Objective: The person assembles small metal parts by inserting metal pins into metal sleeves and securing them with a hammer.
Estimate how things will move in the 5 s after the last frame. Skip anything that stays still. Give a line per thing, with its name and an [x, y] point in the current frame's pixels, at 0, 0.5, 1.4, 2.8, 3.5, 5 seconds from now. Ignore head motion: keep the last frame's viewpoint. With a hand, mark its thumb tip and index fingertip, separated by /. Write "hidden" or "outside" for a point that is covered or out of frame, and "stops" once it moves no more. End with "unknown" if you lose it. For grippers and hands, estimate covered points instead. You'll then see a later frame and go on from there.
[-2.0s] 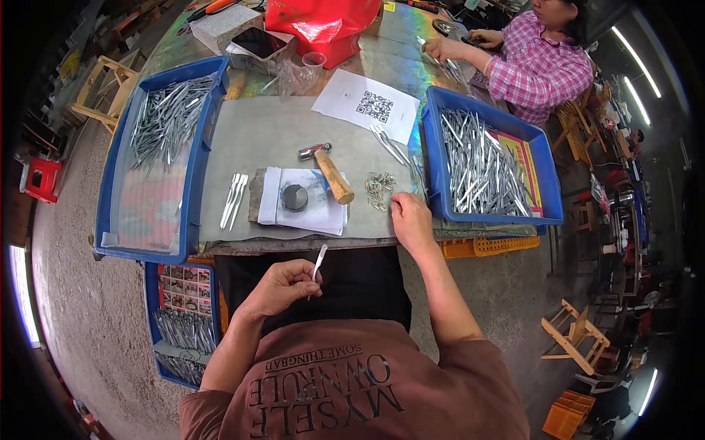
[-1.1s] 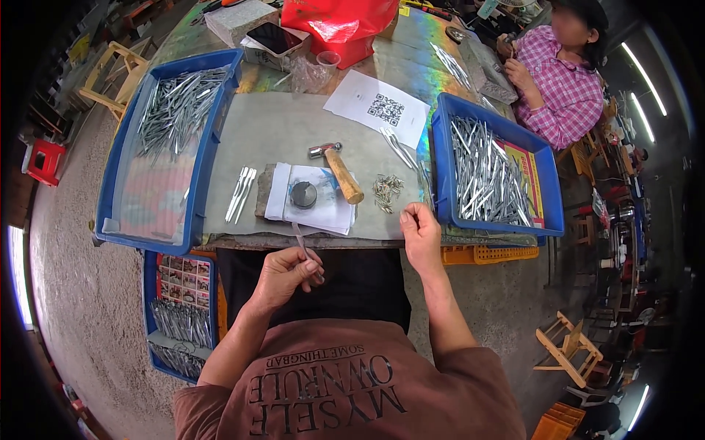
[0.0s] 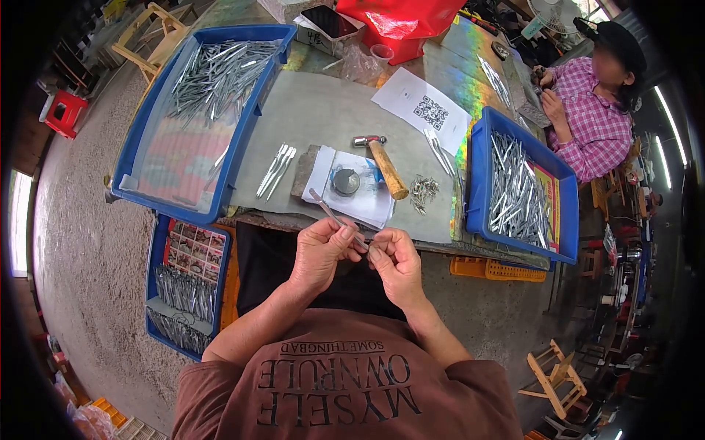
ball-peen hammer with wooden handle: [384, 164] [384, 164] [384, 164] [383, 165] [434, 173] [430, 173]
flat silver metal sleeve: [334, 217] [335, 220] [313, 180] [355, 176] [361, 176] [362, 176]
left hand: [349, 227]/[354, 229] [351, 230]/[357, 231] [333, 184]/[333, 189] [359, 182]/[354, 179] stops
right hand: [373, 249]/[376, 237] [373, 243]/[382, 230] [381, 240]/[376, 234] [387, 167]/[391, 157] [448, 224]/[449, 183] [463, 225]/[461, 175]

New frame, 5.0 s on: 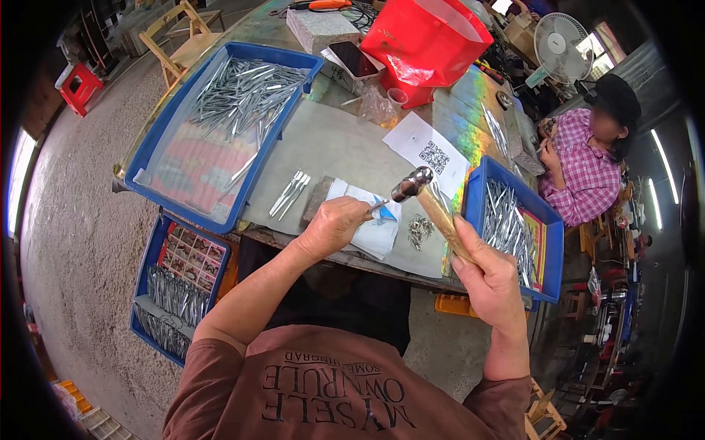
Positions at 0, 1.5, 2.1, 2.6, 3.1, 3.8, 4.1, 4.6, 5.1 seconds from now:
ball-peen hammer with wooden handle: [436, 212] [393, 205] stops
flat silver metal sleeve: [243, 168] [243, 168] [243, 168] [237, 157] [351, 267] [353, 267] stops
left hand: [368, 216]/[365, 213] [283, 199]/[278, 198] [238, 170]/[233, 168] [226, 169]/[227, 162] [328, 273]/[330, 263] [359, 273]/[361, 269] [348, 261]/[350, 267] [350, 261]/[352, 267] [356, 268]/[358, 265]
right hand: [457, 259]/[460, 216] [423, 217]/[410, 207] [434, 241]/[417, 234] [407, 265]/[394, 269] [371, 270]/[368, 259] [378, 277]/[373, 275] [425, 244]/[426, 239] [421, 242]/[425, 240] [427, 242]/[428, 241]

